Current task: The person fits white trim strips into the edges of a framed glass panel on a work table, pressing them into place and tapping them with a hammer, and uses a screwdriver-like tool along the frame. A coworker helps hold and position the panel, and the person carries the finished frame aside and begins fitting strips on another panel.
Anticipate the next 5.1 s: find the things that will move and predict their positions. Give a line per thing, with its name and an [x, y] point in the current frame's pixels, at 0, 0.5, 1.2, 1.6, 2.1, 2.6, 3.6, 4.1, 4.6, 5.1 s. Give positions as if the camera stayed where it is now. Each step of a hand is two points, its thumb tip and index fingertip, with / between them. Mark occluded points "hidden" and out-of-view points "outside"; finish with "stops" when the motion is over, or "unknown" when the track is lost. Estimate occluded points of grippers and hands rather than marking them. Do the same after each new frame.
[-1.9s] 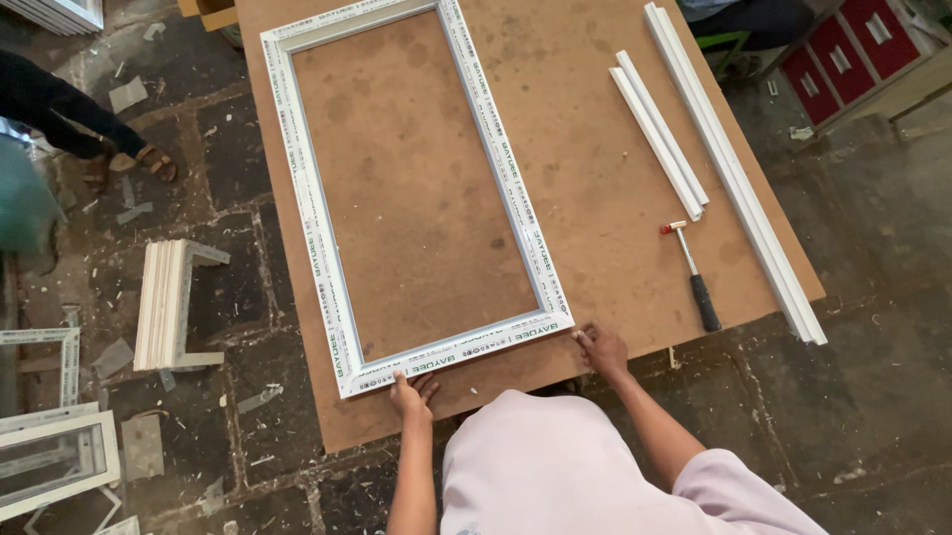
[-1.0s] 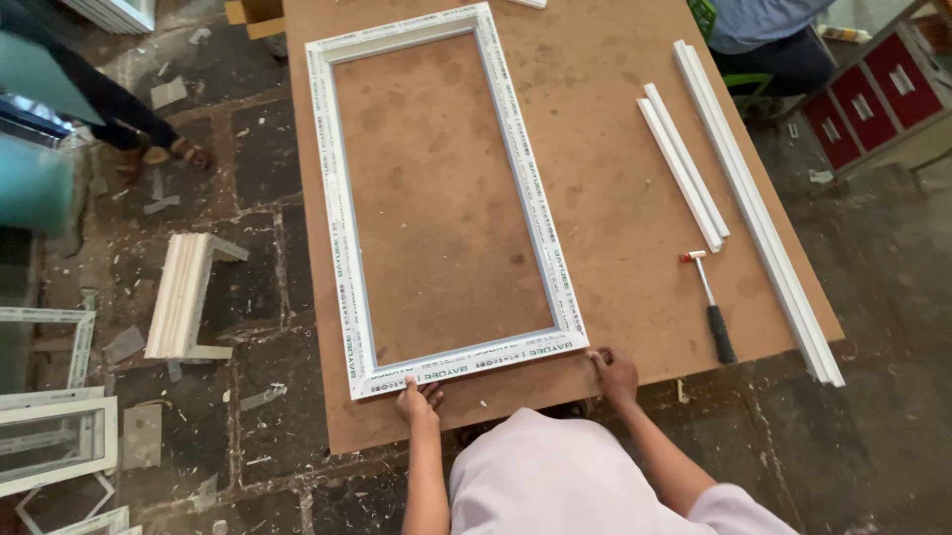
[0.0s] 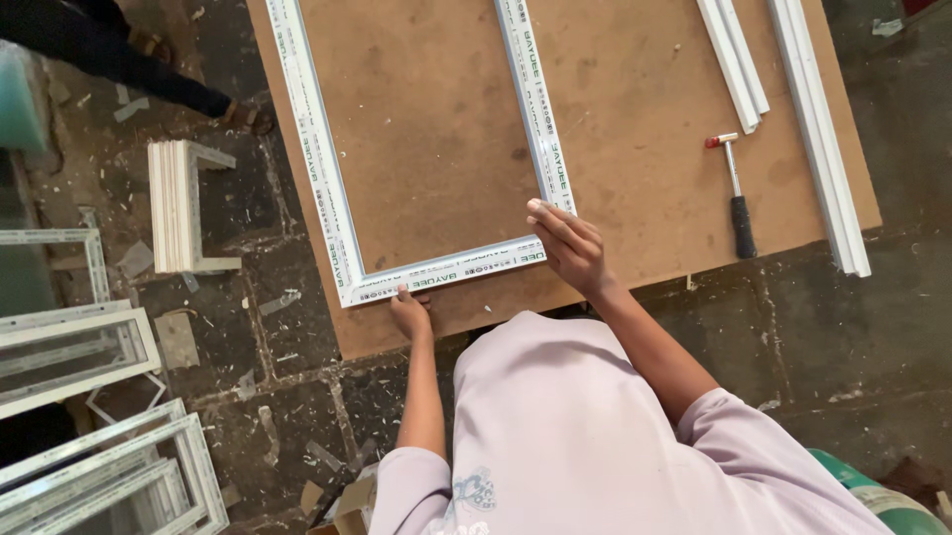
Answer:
short white trim strip: [721, 45] [721, 45] [721, 45] [721, 45] [721, 45] [721, 45] [721, 45] [773, 0] [621, 166] [571, 172]
short white trim strip: [739, 33] [739, 33] [739, 33] [739, 33] [739, 33] [739, 33] [739, 33] outside [676, 155] [625, 171]
left hand: [398, 279]/[413, 288] [453, 273]/[451, 268] [589, 303]/[613, 269] [582, 322]/[589, 281] [613, 380]/[644, 361] [522, 309]/[525, 303] [606, 339]/[600, 338] [593, 326]/[591, 328] [605, 313]/[608, 325] [587, 312]/[597, 323]
right hand: [541, 222]/[533, 217] [560, 259]/[552, 258] [606, 289]/[607, 282] [614, 293]/[606, 283] [624, 237]/[620, 228] [613, 251]/[612, 245] [715, 120]/[756, 91] [705, 107]/[713, 107] [619, 236]/[626, 231] [613, 252]/[616, 235]

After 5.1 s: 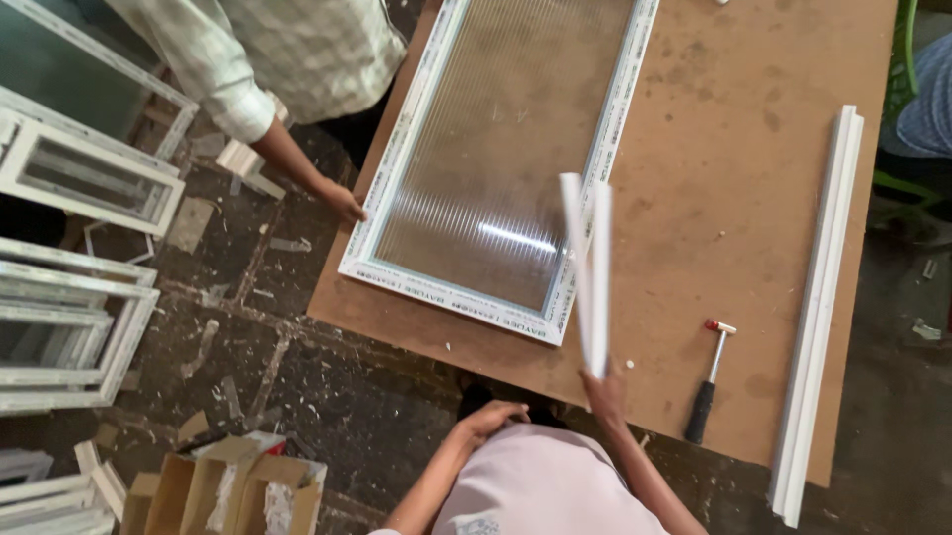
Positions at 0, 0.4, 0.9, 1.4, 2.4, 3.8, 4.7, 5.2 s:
red-tipped hammer with black grip: [710, 380] [710, 380] [710, 380] [710, 380] [710, 380] [710, 380] [659, 283] [555, 143]
short white trim strip: [580, 275] [490, 241] outside stops
short white trim strip: [601, 278] [513, 245] [485, 59] [462, 198] [455, 228] [475, 241] stops
left hand: [529, 404]/[533, 420] [459, 362]/[467, 368] [386, 331]/[392, 335] [479, 250]/[479, 238] [459, 241]/[462, 220] [454, 232]/[466, 232] [453, 235]/[464, 229] [469, 256]/[462, 228]
right hand: [581, 366]/[593, 354] [518, 316]/[531, 303] [507, 113]/[527, 119] [467, 290]/[485, 276] [535, 268]/[543, 252] [660, 386]/[669, 395] [623, 282]/[622, 282] [505, 176]/[515, 173]

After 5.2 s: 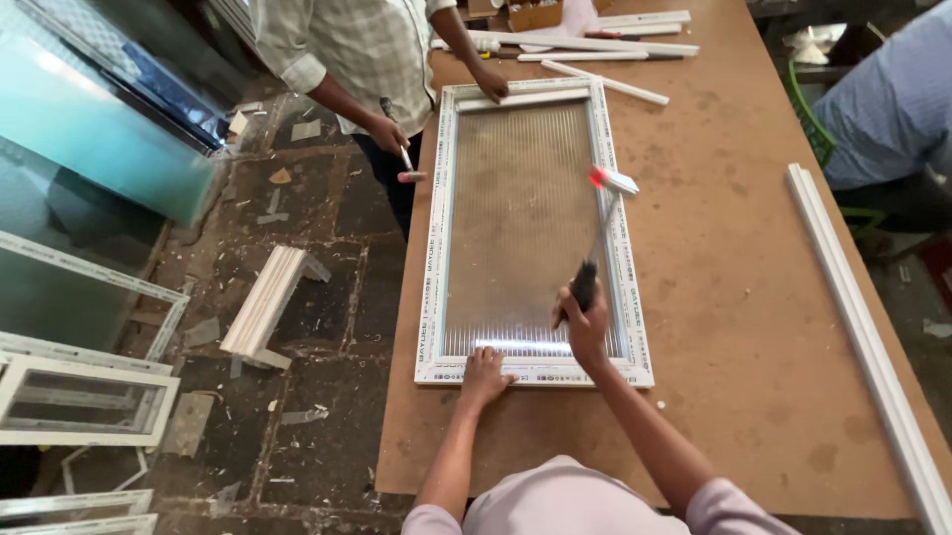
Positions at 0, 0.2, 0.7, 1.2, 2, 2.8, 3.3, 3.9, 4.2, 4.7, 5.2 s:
red-tipped hammer with black grip: [595, 253] [609, 302] [913, 485] outside [743, 348] [667, 365] [668, 334] [658, 389] [663, 330] [638, 329] [597, 322]
left hand: [522, 376]/[505, 350] [530, 390]/[509, 353] [529, 389]/[508, 347] [520, 385]/[511, 353] [532, 396]/[518, 352] [570, 405]/[552, 366] [568, 405]/[552, 369] [570, 403]/[553, 367] [569, 404]/[554, 368] [568, 401]/[553, 365] [492, 398]/[476, 363]
right hand: [561, 292]/[566, 287] [573, 342]/[574, 333] [838, 437]/[830, 439] outside [684, 368]/[691, 373] [685, 401]/[683, 379] [684, 386]/[688, 358] [678, 420]/[674, 402] [681, 377]/[685, 350] [660, 383]/[656, 353] [609, 372]/[607, 344]

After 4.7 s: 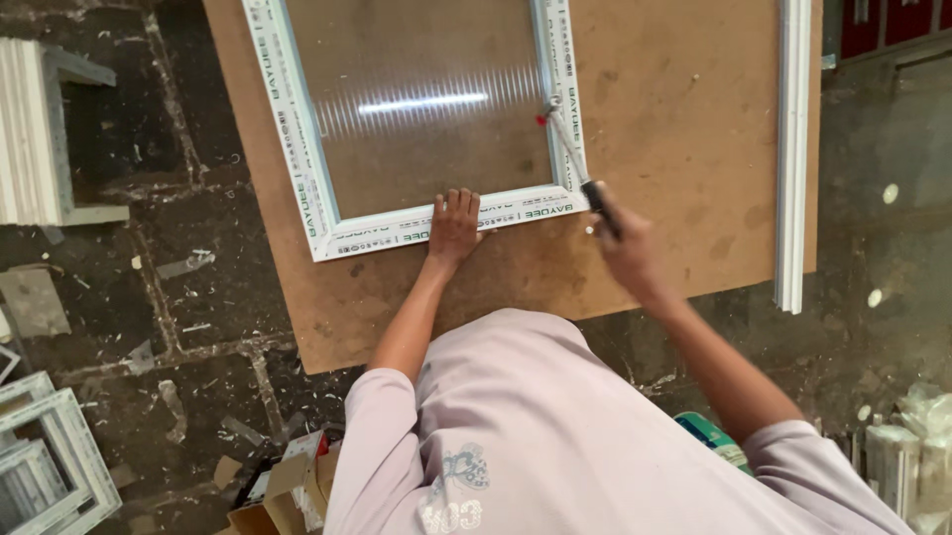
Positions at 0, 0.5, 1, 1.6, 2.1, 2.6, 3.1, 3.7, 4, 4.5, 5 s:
red-tipped hammer with black grip: [580, 168] [533, 175] [503, 184] [447, 250] [418, 236] [421, 221] [578, 255] [614, 265] [637, 241] stops
long white trim strip: [787, 131] [787, 131] [787, 131] [787, 131] [787, 131] [787, 131] [787, 131] [787, 131] [787, 131] [787, 131] [741, 135]
left hand: [492, 233]/[473, 197] [410, 246]/[383, 215] [410, 288]/[355, 268] [414, 284]/[356, 265] [414, 283]/[357, 264] [413, 283]/[357, 264] [406, 283]/[350, 264] [397, 272]/[337, 253] [421, 284]/[375, 270] [483, 311]/[432, 288] [488, 313]/[434, 290]
right hand: [599, 227]/[597, 193] [548, 230]/[545, 197] [518, 235]/[515, 203] [479, 268]/[470, 239] [460, 253]/[451, 228] [464, 251]/[457, 223] [576, 283]/[581, 262] [600, 276]/[598, 266] [618, 248]/[614, 246] [756, 237]/[787, 232] [676, 250]/[681, 243]

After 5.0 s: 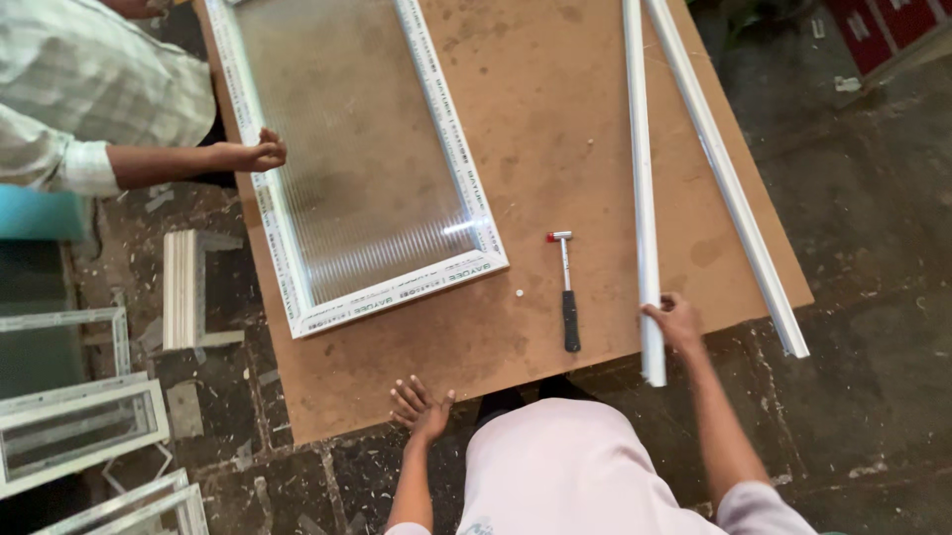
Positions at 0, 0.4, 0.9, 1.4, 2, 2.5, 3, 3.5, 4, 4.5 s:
long white trim strip: [643, 178] [505, 209] [305, 202] [289, 218] stops
long white trim strip: [720, 166] [720, 166] [720, 166] [720, 166] [720, 166] [720, 166] [715, 139] [610, 188] [429, 241] [437, 226]
left hand: [458, 384]/[406, 365] [462, 385]/[411, 366] [444, 374]/[421, 351] [418, 299]/[393, 265] [432, 405]/[418, 378] [440, 409]/[421, 383] [447, 397]/[447, 374] [479, 377]/[469, 365] [440, 216]/[440, 236] [459, 217]/[430, 213]
right hand: [643, 301]/[654, 294] [498, 320]/[505, 317] [353, 289]/[369, 289] [424, 293]/[427, 256] [470, 398]/[465, 366] [582, 309]/[591, 290] [744, 290]/[795, 269] [597, 313]/[603, 323] [463, 383]/[477, 358] [454, 379]/[473, 347]

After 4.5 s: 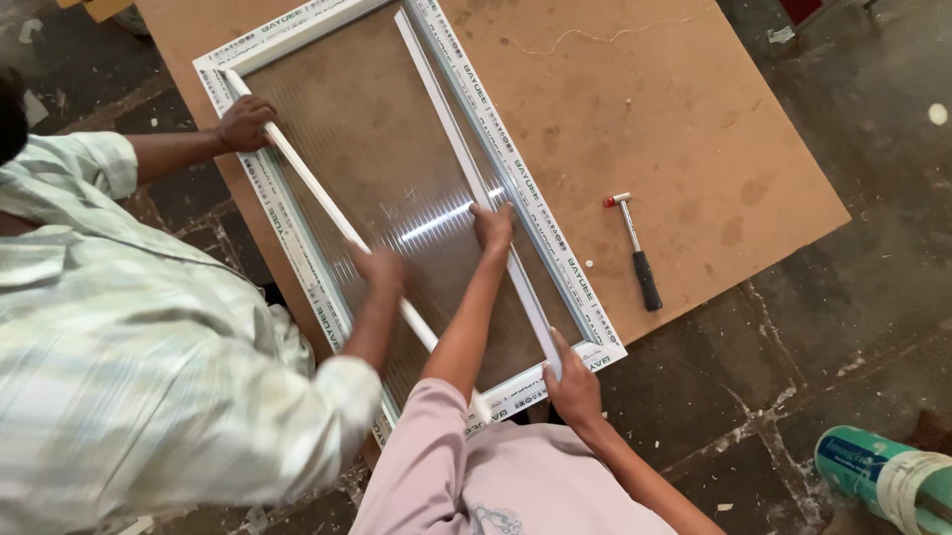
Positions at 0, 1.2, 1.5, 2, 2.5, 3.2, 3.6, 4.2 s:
long white trim strip: [486, 211] [536, 226] [477, 190] [470, 178] [480, 186] [475, 173] [482, 182] [464, 173]
left hand: [509, 197]/[473, 200] [527, 219]/[533, 179] [494, 175]/[461, 150] [484, 187]/[455, 145] [517, 245]/[500, 231] [505, 221]/[490, 214] [505, 232]/[489, 222] [477, 216]/[474, 214]
right hand: [544, 365]/[557, 328] [635, 392]/[632, 379] [516, 317]/[524, 304] [504, 312]/[514, 298] [517, 311]/[525, 299] [547, 376]/[585, 312] [550, 378]/[594, 316] [557, 356]/[585, 303]

